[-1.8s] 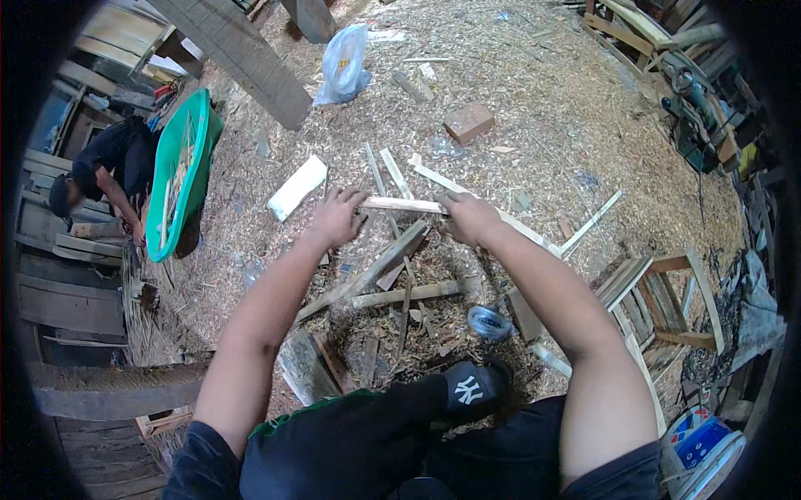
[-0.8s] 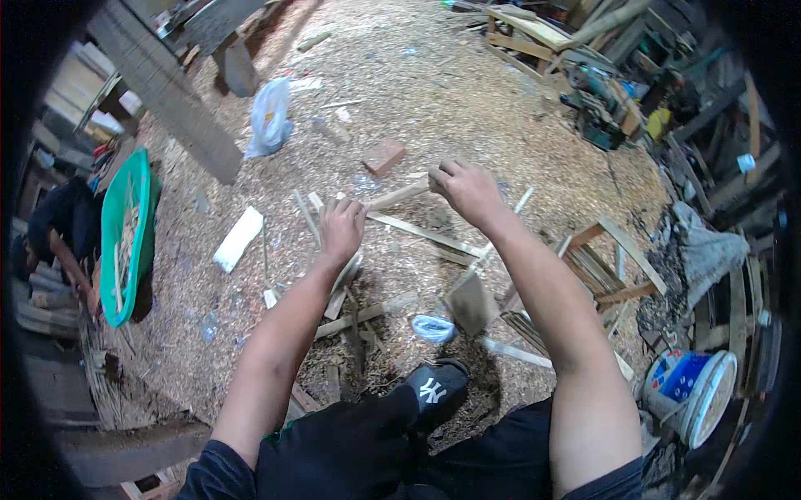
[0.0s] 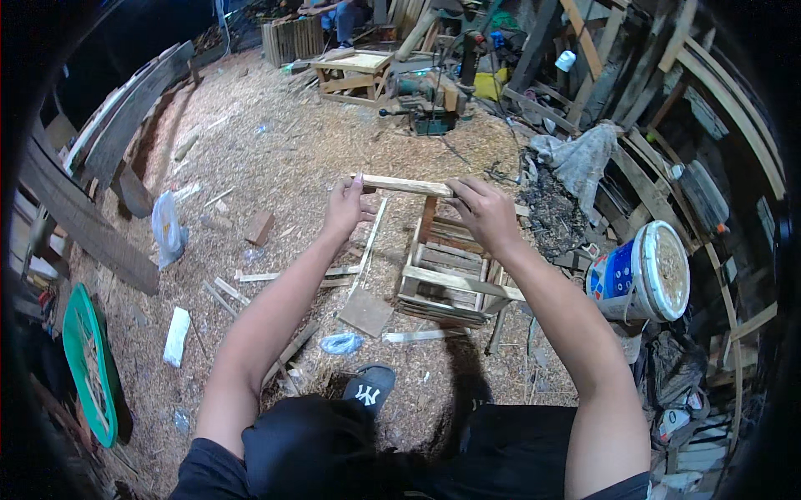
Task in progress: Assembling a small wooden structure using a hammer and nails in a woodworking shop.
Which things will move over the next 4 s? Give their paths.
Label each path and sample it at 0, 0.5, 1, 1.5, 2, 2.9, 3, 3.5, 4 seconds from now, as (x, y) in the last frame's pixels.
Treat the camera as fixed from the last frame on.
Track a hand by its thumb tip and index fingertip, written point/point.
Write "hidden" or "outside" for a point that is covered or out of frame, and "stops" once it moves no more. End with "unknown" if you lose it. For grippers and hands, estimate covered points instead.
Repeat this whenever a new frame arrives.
short pale wooden slat: (404, 185) (465, 215) (464, 237) (465, 242) (469, 237) (469, 244) stops
left hand: (361, 176)/(366, 185) (442, 169)/(437, 180) (470, 189)/(463, 193) (476, 194)/(466, 199) (478, 192)/(468, 195) (479, 197)/(473, 195) stops
right hand: (456, 201)/(451, 183) (492, 253)/(486, 232) (465, 289)/(459, 268) (460, 298)/(455, 275) (467, 294)/(462, 270) (466, 296)/(474, 255) (465, 298)/(473, 256) (465, 299)/(472, 254) (465, 299)/(480, 251)

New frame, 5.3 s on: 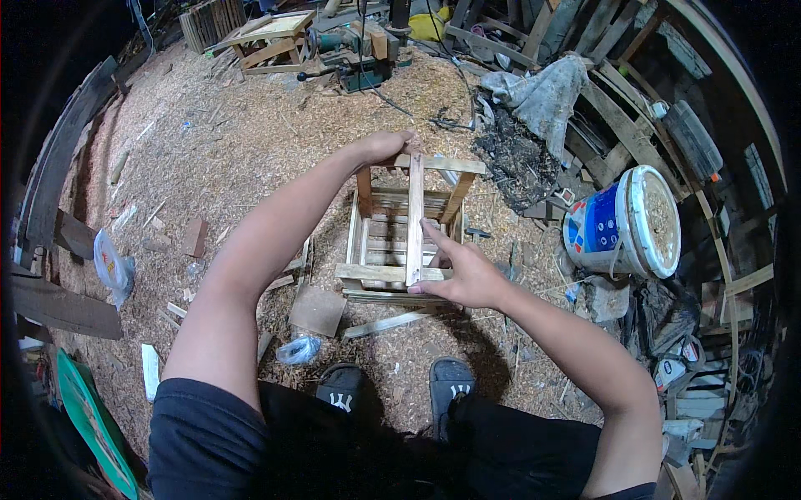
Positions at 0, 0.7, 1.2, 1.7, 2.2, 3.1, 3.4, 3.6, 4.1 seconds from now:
left hand: (424, 137)/(412, 162) (427, 153)/(414, 162) (425, 155)/(414, 163) (422, 146)/(422, 148) (421, 149)/(421, 148) (418, 159)/(421, 153) stops
right hand: (419, 293)/(431, 223) (421, 294)/(421, 227) (421, 292)/(413, 248) stops

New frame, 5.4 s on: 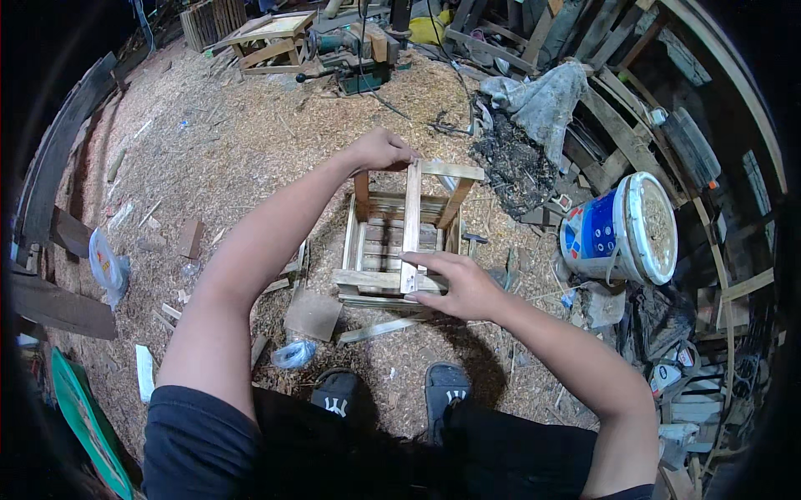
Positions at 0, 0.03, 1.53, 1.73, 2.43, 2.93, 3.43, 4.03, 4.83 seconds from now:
short pale wooden slat: (412, 225) (412, 225) (417, 231) (418, 223) (423, 204) (420, 197) (413, 204) (400, 202) (402, 204)
slatted wooden crate frame: (400, 241) (400, 241) (391, 254) (388, 251) (398, 234) (399, 236) (414, 225) (402, 227) (401, 229)
left hand: (413, 158)/(414, 155) (413, 158)/(413, 155) (392, 168)/(383, 169) (380, 167)/(375, 172) (366, 164)/(368, 170) (363, 165)/(369, 173) (364, 244)/(364, 248) (361, 248)/(360, 249) (355, 243)/(359, 241)
right hand: (415, 298)/(405, 254) (416, 297)/(405, 254) (452, 301)/(432, 267) (466, 289)/(442, 259) (485, 231)/(488, 235) (483, 220)/(468, 223) (463, 155)/(451, 160) (433, 150)/(430, 145) (438, 149)/(438, 153)

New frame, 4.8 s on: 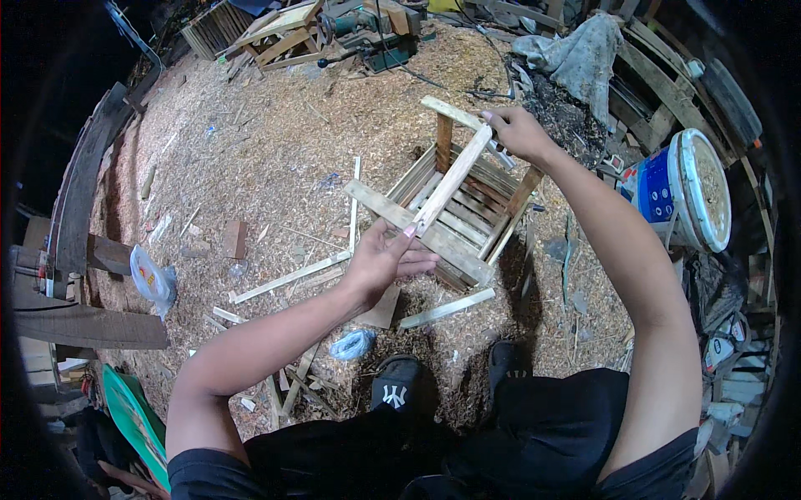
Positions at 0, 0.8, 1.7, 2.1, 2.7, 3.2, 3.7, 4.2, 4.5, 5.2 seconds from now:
short pale wooden slat: (453, 179) (454, 164) (457, 191) (455, 185) (459, 192) stops
slatted wooden crate frame: (456, 206) (454, 208) (462, 217) (457, 215) (460, 217) (459, 218) (457, 218) (459, 217) (460, 216) (454, 229)
left hand: (408, 226)/(411, 222) (386, 193)/(375, 164) (425, 234)/(410, 232) (452, 193)/(449, 203) (457, 208)/(454, 205) (458, 214)/(454, 208) (459, 215)/(454, 208) (461, 215)/(455, 208) (459, 214)/(455, 206) (456, 213)/(446, 191)
right hand: (482, 116)/(482, 121) (463, 269)/(469, 235) (499, 292)/(500, 265) (500, 285)/(499, 257) (499, 295)/(500, 266) (501, 296)/(500, 268) (500, 296)/(500, 268) (500, 297)/(499, 269) (502, 295)/(501, 267) (505, 284)/(507, 248)

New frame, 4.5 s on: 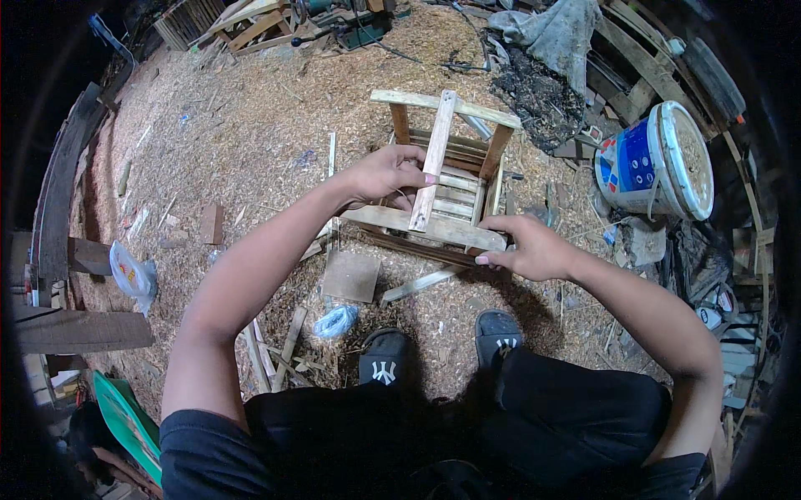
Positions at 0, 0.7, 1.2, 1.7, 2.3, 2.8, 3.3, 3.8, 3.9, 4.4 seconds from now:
left hand: (435, 181)/(431, 174) (433, 179)/(422, 161) (290, 153)/(286, 151) (283, 326)/(276, 314) (346, 345)/(339, 332) (354, 347)/(341, 329) (353, 346)/(341, 333) (345, 329)/(341, 321) stops
right hand: (484, 260)/(481, 232) (486, 246)/(486, 213) (464, 160)/(452, 120) (331, 309)/(312, 280) (350, 314)/(339, 309) (347, 323)/(340, 311) (348, 314)/(349, 313) (349, 314)/(351, 313) stops

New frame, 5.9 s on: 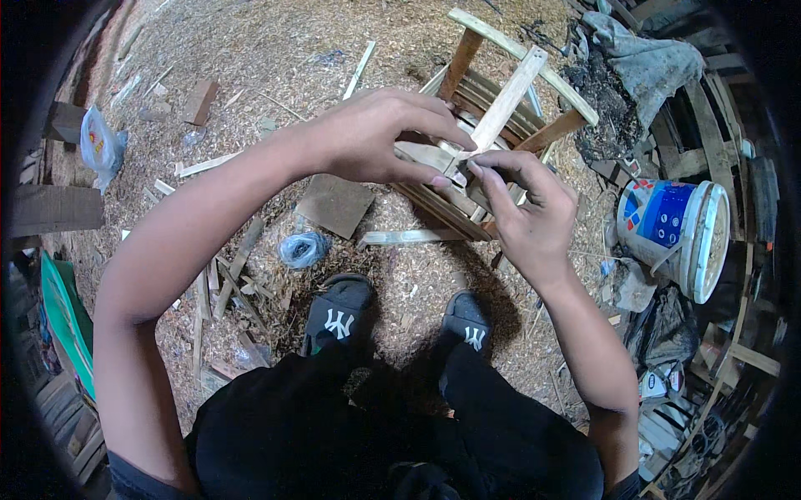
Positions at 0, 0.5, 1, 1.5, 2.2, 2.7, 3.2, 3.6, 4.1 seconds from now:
left hand: (435, 179)/(467, 144) (443, 178)/(467, 142) (440, 178)/(465, 144) (445, 171)/(464, 160) (454, 170)/(461, 162) (450, 173)/(459, 166) (450, 171)/(459, 164) (451, 173)/(457, 167) (454, 179)/(453, 176)
right hand: (486, 174)/(486, 159) (482, 173)/(482, 164) (475, 183)/(480, 176) (473, 184)/(477, 172) (469, 185)/(475, 173) (464, 187)/(472, 175) (467, 186)/(475, 176) (468, 186)/(475, 176) (587, 161)/(564, 152)

